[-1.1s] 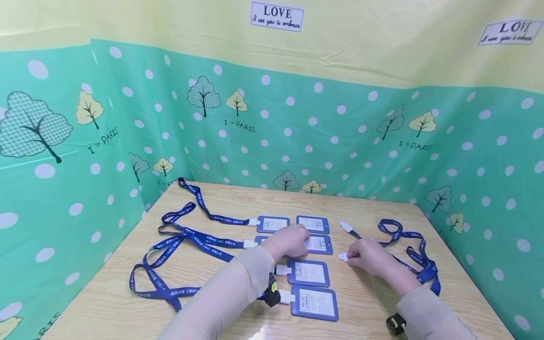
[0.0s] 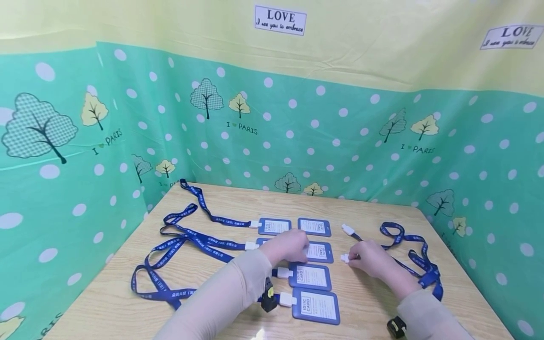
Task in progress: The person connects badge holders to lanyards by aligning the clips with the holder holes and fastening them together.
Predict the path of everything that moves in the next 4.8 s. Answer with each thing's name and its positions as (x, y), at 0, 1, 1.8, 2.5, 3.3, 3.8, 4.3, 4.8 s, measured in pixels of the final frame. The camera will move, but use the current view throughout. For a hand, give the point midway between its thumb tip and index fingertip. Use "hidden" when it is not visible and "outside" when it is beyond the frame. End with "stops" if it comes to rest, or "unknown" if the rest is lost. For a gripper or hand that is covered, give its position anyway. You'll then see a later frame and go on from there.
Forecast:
right hand: (347, 266) (344, 264) (339, 262) stops

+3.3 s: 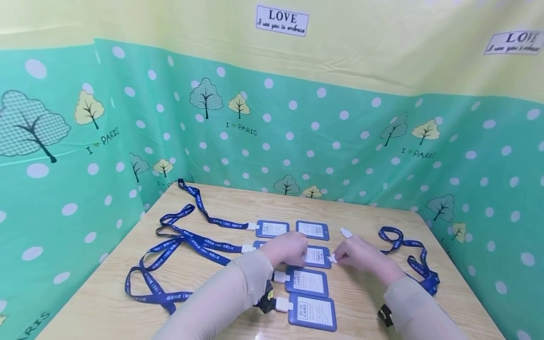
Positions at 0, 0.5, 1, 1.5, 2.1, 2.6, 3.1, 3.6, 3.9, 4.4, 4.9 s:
blue lanyard with white clip: (428, 281) (429, 280) (431, 281) (432, 283) (432, 285) (430, 284) (429, 283) (427, 283) (426, 281) (385, 266) (385, 266)
left hand: (302, 266) (302, 265) (301, 265) (302, 265) (301, 266) (301, 266) (301, 266) (300, 267) (303, 264) (315, 240) (321, 219)
right hand: (335, 265) (335, 264) (335, 264) (334, 264) (333, 264) (333, 263) (333, 266) (332, 265) (331, 263) (336, 240) (347, 211)

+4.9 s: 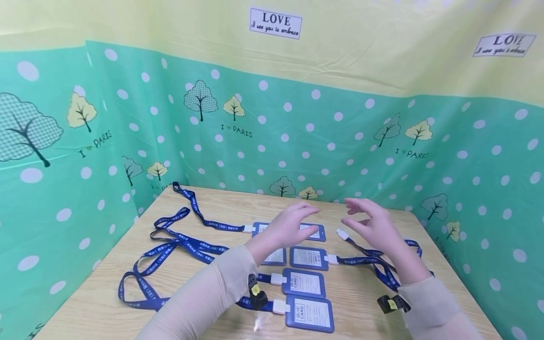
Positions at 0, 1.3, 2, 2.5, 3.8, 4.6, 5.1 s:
left hand: (317, 220) (318, 204) (318, 214) (322, 219) (314, 228) (324, 237) (325, 242)
right hand: (342, 211) (350, 198) (345, 213) (343, 226) (334, 237) (343, 242) (343, 247)

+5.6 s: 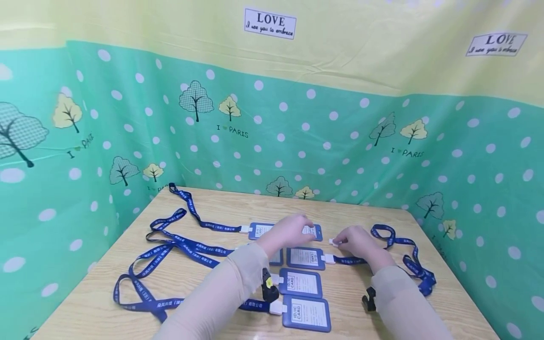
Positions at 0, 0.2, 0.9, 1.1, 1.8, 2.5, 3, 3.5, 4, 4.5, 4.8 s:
left hand: (312, 233) (310, 228) (301, 226) (300, 228) (296, 237) (294, 239) (295, 243) stops

